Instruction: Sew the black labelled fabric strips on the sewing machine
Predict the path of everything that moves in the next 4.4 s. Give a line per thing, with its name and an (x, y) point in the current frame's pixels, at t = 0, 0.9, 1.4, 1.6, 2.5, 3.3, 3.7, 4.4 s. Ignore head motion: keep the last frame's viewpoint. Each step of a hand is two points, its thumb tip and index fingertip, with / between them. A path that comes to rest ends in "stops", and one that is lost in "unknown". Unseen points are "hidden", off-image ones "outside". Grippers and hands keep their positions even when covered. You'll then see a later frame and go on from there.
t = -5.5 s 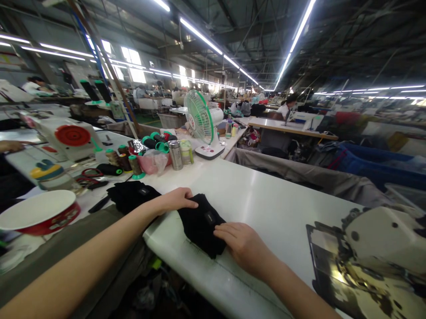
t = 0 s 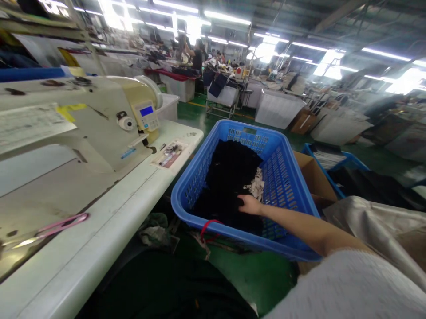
loose bunch of black fabric strips: (230, 197) (234, 178) (70, 191) (73, 193) (68, 219) stops
right hand: (233, 206)/(232, 202) (230, 166)/(233, 165) (68, 212)/(47, 194) (11, 234)/(32, 206) outside/(11, 224) unknown

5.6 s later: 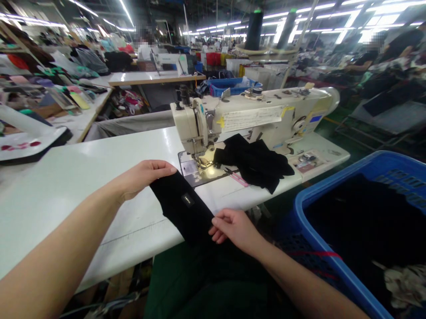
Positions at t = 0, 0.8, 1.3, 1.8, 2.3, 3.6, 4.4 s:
black labelled fabric strip: (183, 206) (192, 208) (191, 198) (191, 192) (191, 191) (187, 180) (188, 171)
left hand: (181, 172)/(177, 176) (195, 170)/(193, 173) (191, 176)/(198, 173) (193, 171)/(199, 169) (193, 171)/(198, 168) (199, 207)/(206, 204) (199, 209)/(207, 198)
right hand: (208, 220)/(212, 226) (213, 224)/(215, 226) (214, 217)/(208, 215) (214, 212)/(207, 212) (214, 210)/(207, 210) (210, 211)/(204, 209) (209, 199)/(204, 198)

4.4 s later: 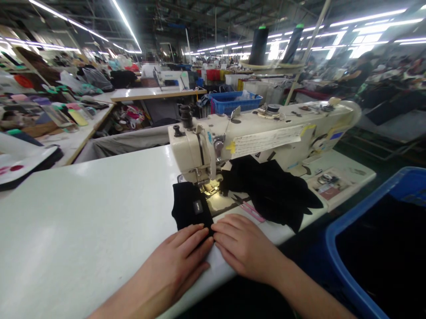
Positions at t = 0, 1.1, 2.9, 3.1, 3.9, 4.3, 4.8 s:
black labelled fabric strip: (192, 211) (187, 192) (171, 178) (153, 186) (140, 197) stops
black labelled fabric strip: hidden hidden hidden hidden (189, 297) (200, 236) (195, 250)
left hand: (206, 261)/(216, 242) (200, 223)/(208, 211) (188, 204)/(193, 194) (172, 214)/(177, 201) (212, 248)/(205, 256) (175, 225)/(175, 234) (200, 197)/(196, 202)
right hand: (219, 245)/(213, 242) (214, 215)/(211, 214) unknown

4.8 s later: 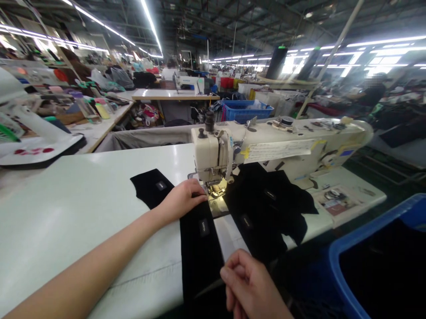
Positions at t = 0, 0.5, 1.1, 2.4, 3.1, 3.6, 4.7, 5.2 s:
black labelled fabric strip: (200, 244) (205, 239) (206, 235) (206, 228) (205, 205) (201, 192) (193, 173) (191, 171)
black labelled fabric strip: (253, 229) (253, 229) (253, 229) (253, 229) (253, 229) (253, 229) (257, 217) (265, 206)
left hand: (209, 196)/(204, 200) (206, 203)/(211, 200) (207, 199)/(211, 197) (203, 203)/(210, 197) (213, 257)/(222, 241) (209, 236)/(218, 224) (204, 202)/(210, 198) (203, 199)/(211, 195)
right hand: (215, 270)/(223, 281) (232, 269)/(219, 263) (229, 261)/(221, 256) (227, 259)/(219, 255) (225, 244)/(217, 241) (218, 227)/(213, 223) (255, 195)/(254, 192) (270, 193)/(269, 191)

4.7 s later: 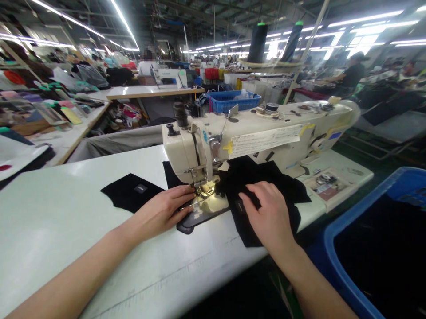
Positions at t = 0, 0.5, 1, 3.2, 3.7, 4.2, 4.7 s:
black labelled fabric strip: (174, 177) (172, 175) (169, 174) (133, 202) stops
black labelled fabric strip: (248, 217) (254, 206) (237, 228) (187, 270) (186, 251) (188, 246) (188, 242)
left hand: (191, 207)/(198, 200) (190, 204)/(199, 197) (185, 204)/(192, 194) (195, 219)/(200, 212) (197, 207)/(202, 202) stops
right hand: (244, 192)/(243, 189) (259, 190)/(259, 187) (246, 202)/(243, 195) (206, 300)/(221, 290) (223, 272)/(211, 272) (222, 267)/(212, 265) (222, 268)/(209, 263)

